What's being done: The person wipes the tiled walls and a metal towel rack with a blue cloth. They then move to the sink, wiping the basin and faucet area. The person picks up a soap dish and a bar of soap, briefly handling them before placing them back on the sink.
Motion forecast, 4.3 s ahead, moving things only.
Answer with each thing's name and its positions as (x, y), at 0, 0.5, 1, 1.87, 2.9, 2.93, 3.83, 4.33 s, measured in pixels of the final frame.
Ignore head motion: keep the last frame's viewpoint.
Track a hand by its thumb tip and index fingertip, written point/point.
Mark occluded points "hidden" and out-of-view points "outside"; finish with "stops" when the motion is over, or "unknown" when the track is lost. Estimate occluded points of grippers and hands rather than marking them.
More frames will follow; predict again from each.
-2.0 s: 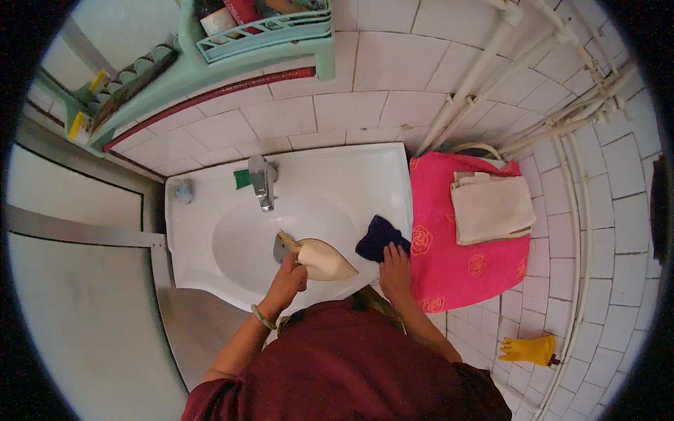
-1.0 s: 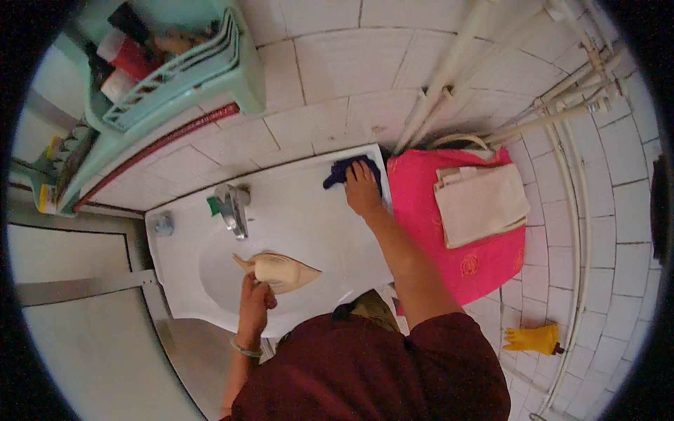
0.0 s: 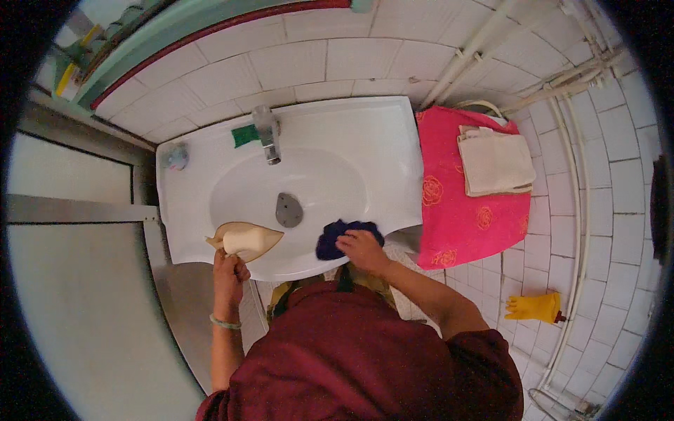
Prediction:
dark blue cloth: (345, 239) (310, 255) (409, 190) (396, 132) (322, 128) (317, 129) (383, 145) (393, 208)
leaf-shaped amber soap dish with soap bar: (246, 241) (245, 241) (281, 216) (306, 201) (278, 236) (276, 238) (252, 259) (281, 258)
left hand: (236, 256)/(233, 252) (234, 255)/(232, 253) (265, 228)/(263, 223) (291, 214)/(290, 207) (269, 252)/(265, 243) (267, 255)/(264, 246) (247, 275)/(243, 270) (272, 274)/(268, 268)
right hand: (350, 253)/(339, 243) (315, 261)/(301, 253) (405, 212)/(410, 193) (397, 150)/(401, 130) (316, 138)/(317, 121) (310, 140)/(311, 122) (389, 155)/(381, 137) (398, 215)/(390, 201)

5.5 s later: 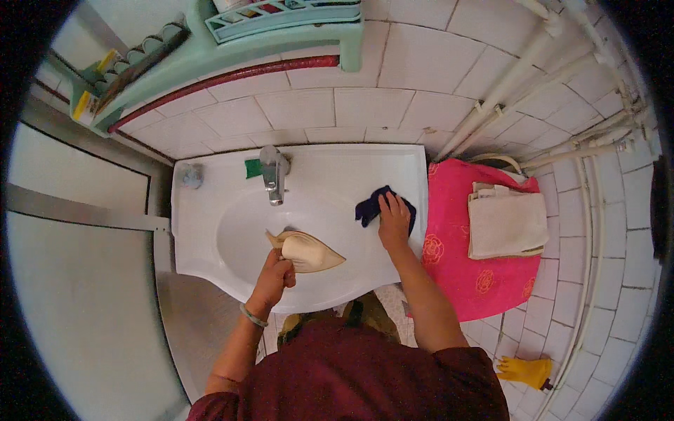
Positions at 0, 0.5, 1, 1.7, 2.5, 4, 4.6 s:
dark blue cloth: (383, 208) (391, 263) (387, 224) (395, 229) stops
leaf-shaped amber soap dish with soap bar: (306, 253) (262, 288) (282, 260) (296, 247) (201, 267) (328, 286) (337, 283)
gray teardrop-shaped soap dish base: (292, 233) (292, 233) (292, 233) (292, 233) (290, 246) (357, 233) (357, 229)
left hand: (289, 263)/(291, 255) (252, 300)/(250, 295) (268, 264)/(271, 258) (284, 244)/(286, 240) (189, 264)/(199, 250) (308, 274)/(324, 267) (310, 280)/(319, 272)
right hand: (384, 215)/(383, 197) (394, 272)/(391, 254) (391, 232)/(389, 212) (355, 240)/(358, 224) (287, 253)/(296, 235) (356, 222)/(342, 210) (354, 214)/(342, 207)

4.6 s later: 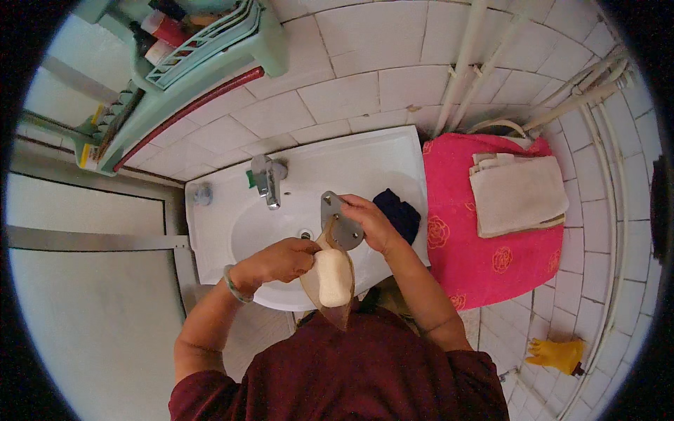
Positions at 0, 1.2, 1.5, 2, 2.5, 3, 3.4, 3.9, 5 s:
leaf-shaped amber soap dish with soap bar: (332, 277) (326, 288) (321, 290) (331, 301) (328, 303) (316, 301) (311, 293) (341, 274) (406, 175)
gray teardrop-shaped soap dish base: (341, 221) (328, 238) (332, 227) (322, 217) (321, 221) (332, 203) (354, 173) (376, 167) (370, 164)
left hand: (304, 276)/(313, 268) (302, 275)/(315, 265) (294, 281)/(310, 272) (305, 289)/(323, 275) (300, 291)/(321, 277) (287, 289)/(308, 275) (283, 285)/(303, 272) (316, 267)/(331, 260) (398, 187)/(400, 186)
right hand: (343, 206)/(332, 202) (329, 227)/(320, 215) (338, 210)/(330, 195) (338, 201)/(325, 181) (332, 206)/(321, 186) (353, 213)/(344, 193) (374, 181)/(363, 177) (383, 184)/(380, 173) (421, 172)/(415, 161)

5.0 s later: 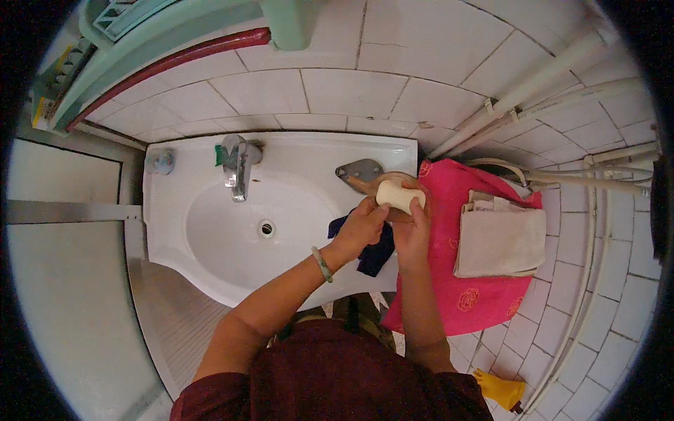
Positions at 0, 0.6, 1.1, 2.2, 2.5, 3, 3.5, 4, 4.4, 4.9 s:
leaf-shaped amber soap dish with soap bar: (397, 196) (392, 177) (398, 172) (387, 173) (387, 171) (406, 170) (429, 184) (430, 188) (418, 185) (418, 183)
left hand: (385, 207)/(386, 204) (343, 172)/(339, 167) (347, 174)/(343, 168) (333, 176)/(323, 177) (329, 169)/(324, 174) (330, 178)/(328, 172) (379, 185)/(379, 184) (343, 178)/(335, 178) (341, 175)/(336, 181) (329, 173)/(328, 176)
right hand: (417, 200)/(412, 185) (408, 175)/(409, 166) (414, 172)/(412, 162) (400, 169)/(406, 161) (400, 168)/(406, 161) (425, 171)/(425, 159) (448, 187)/(446, 176) (449, 192)/(450, 180) (437, 188)/(434, 176) (443, 185)/(437, 168)

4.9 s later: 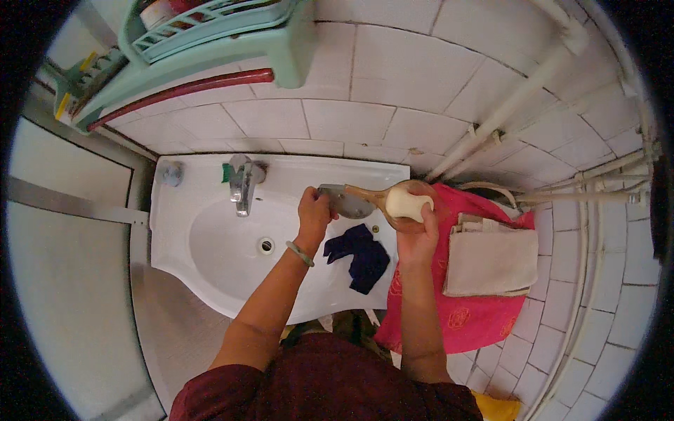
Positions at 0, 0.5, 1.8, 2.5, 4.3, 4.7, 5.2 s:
leaf-shaped amber soap dish with soap bar: (406, 204) (409, 208) (273, 246) (281, 280) (406, 306) (370, 329) (343, 349)
gray teardrop-shaped soap dish base: (347, 201) (324, 229) (122, 296) (136, 304) (177, 282) (185, 293) (181, 307)
left hand: (326, 195)/(326, 197) (304, 209)/(307, 202) (125, 268)/(120, 251) (140, 279)/(133, 250) (206, 289)/(196, 314) (207, 297)/(191, 307) (198, 303)/(179, 267)
right hand: (429, 206)/(425, 190) (444, 209)/(443, 178) (318, 257)/(278, 210) (320, 310)/(306, 228) (451, 325)/(454, 262) (423, 347)/(417, 270) (387, 381)/(400, 284)

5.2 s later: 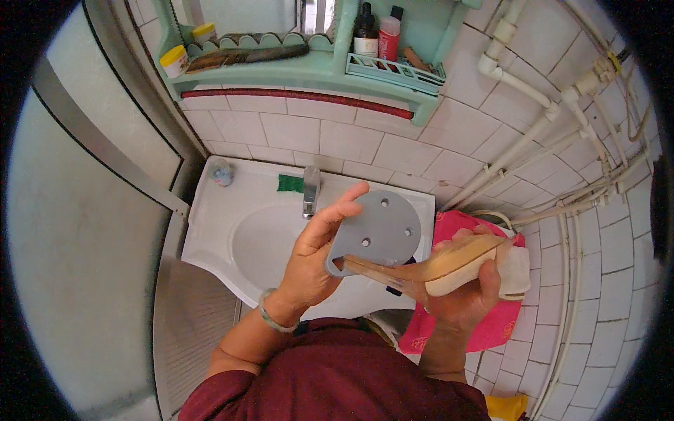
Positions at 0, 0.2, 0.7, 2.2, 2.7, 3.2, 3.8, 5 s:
dark blue cloth: (398, 282) (398, 282) (398, 282) (398, 282) (398, 282) (398, 282) (398, 282) (395, 244)
leaf-shaped amber soap dish with soap bar: (455, 267) (458, 277) (452, 281) (416, 309) (408, 239) (405, 221) (399, 208) (402, 208)
gray teardrop-shaped soap dish base: (377, 232) (378, 233) (373, 238) (370, 249) (370, 234) (378, 223) (378, 209) (379, 210)
left hand: (356, 245)/(361, 211) (359, 252)/(358, 196) (345, 233)/(352, 194) (311, 246)/(349, 237) (342, 227)/(360, 219) (364, 209)/(374, 213) (366, 204)/(368, 204) (339, 236)/(339, 229)
right hand: (490, 265)/(480, 225) (495, 283)/(489, 232) (490, 288)/(492, 231) (442, 334)/(469, 258) (424, 236)/(424, 220) (416, 219)/(417, 212) (408, 205)/(411, 203) (382, 270)/(386, 252)

